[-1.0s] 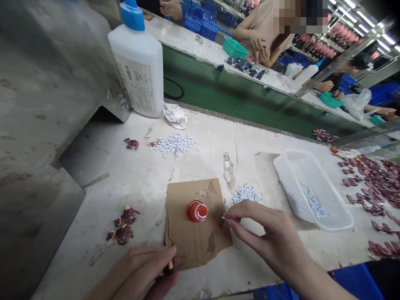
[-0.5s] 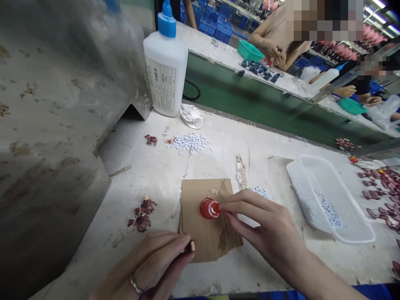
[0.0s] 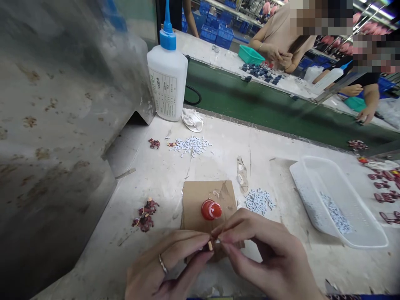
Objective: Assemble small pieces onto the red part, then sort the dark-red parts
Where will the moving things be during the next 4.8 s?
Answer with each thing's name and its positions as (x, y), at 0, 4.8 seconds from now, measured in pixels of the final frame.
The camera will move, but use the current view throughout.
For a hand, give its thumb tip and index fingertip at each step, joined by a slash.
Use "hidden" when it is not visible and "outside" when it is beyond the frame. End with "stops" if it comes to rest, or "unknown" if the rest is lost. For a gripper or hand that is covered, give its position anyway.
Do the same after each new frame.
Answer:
dark-red plastic part: (208, 246) (246, 157)
right hand: (225, 242)/(223, 251) (230, 215)/(222, 219)

